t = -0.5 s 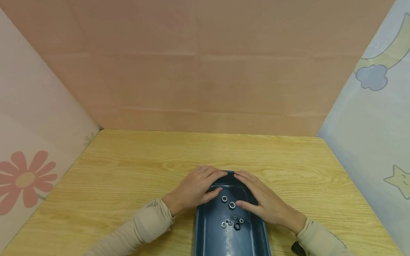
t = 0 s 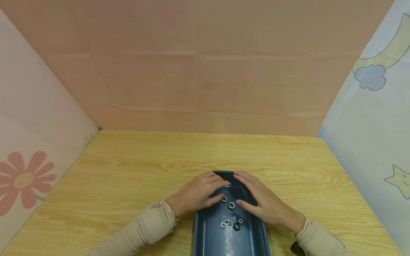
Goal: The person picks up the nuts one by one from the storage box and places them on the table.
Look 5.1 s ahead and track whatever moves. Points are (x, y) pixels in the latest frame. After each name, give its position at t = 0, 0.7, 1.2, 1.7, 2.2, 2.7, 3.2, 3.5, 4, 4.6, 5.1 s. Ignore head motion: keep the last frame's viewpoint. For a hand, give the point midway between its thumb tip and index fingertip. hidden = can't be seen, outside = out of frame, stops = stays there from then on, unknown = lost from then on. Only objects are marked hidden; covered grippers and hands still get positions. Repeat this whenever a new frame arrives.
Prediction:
medium silver hex nut: (224, 199) (224, 199) (224, 199) (224, 199) (224, 199) (223, 200) (224, 200) (225, 198) (225, 194) (219, 186) (211, 178)
left hand: (230, 192) (233, 196) (233, 197) (233, 199) (231, 201) (228, 204) (230, 205) (231, 202) (230, 199) (225, 189) (216, 181)

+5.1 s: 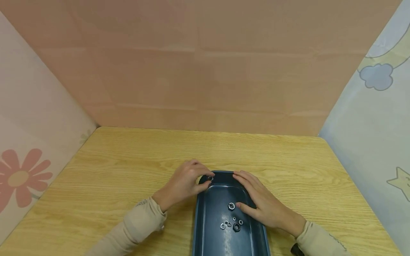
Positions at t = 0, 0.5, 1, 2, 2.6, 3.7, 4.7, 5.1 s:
medium silver hex nut: (210, 178) (201, 172) (195, 169) (181, 163) (171, 161) (153, 159) (139, 160) (136, 162)
left hand: (215, 182) (206, 175) (198, 171) (185, 166) (174, 164) (155, 161) (141, 163) (138, 164)

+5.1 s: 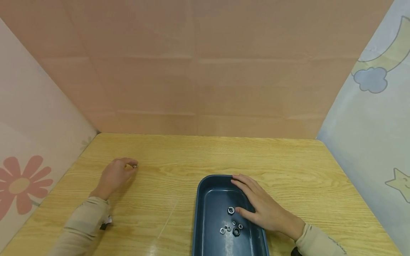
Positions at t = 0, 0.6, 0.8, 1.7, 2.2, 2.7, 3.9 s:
left hand: (137, 169) (137, 175) (137, 175) (140, 170) (146, 168) (154, 169) (170, 173)

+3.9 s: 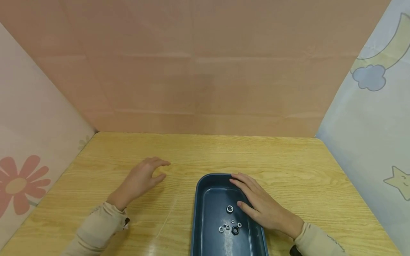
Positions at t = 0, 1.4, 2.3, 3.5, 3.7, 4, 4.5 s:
left hand: (169, 172) (195, 181) (206, 188) (222, 201) (224, 202) (227, 204) (230, 205)

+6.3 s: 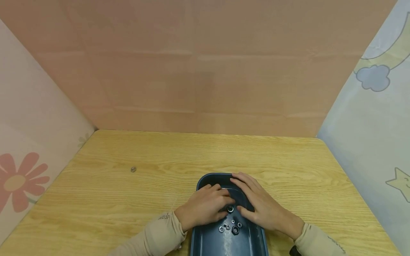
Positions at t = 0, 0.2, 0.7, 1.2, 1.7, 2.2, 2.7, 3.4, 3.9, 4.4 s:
large silver hex nut: (230, 209) (230, 209) (229, 209) (227, 208) (228, 206) (229, 205) (229, 203) (220, 193) (212, 185) (205, 179)
left hand: (235, 212) (236, 213) (235, 215) (232, 211) (235, 210) (235, 210) (235, 207) (226, 197) (217, 189) (210, 183)

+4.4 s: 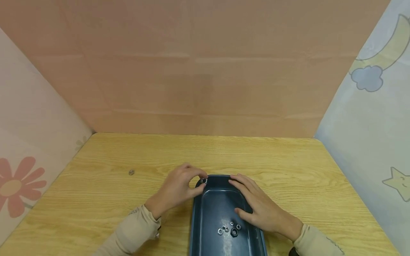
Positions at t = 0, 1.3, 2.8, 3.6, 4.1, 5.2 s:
large silver hex nut: (204, 181) (184, 170) (167, 165) (158, 164) (151, 163) (139, 163)
left hand: (209, 184) (186, 174) (169, 169) (160, 167) (153, 166) (141, 166)

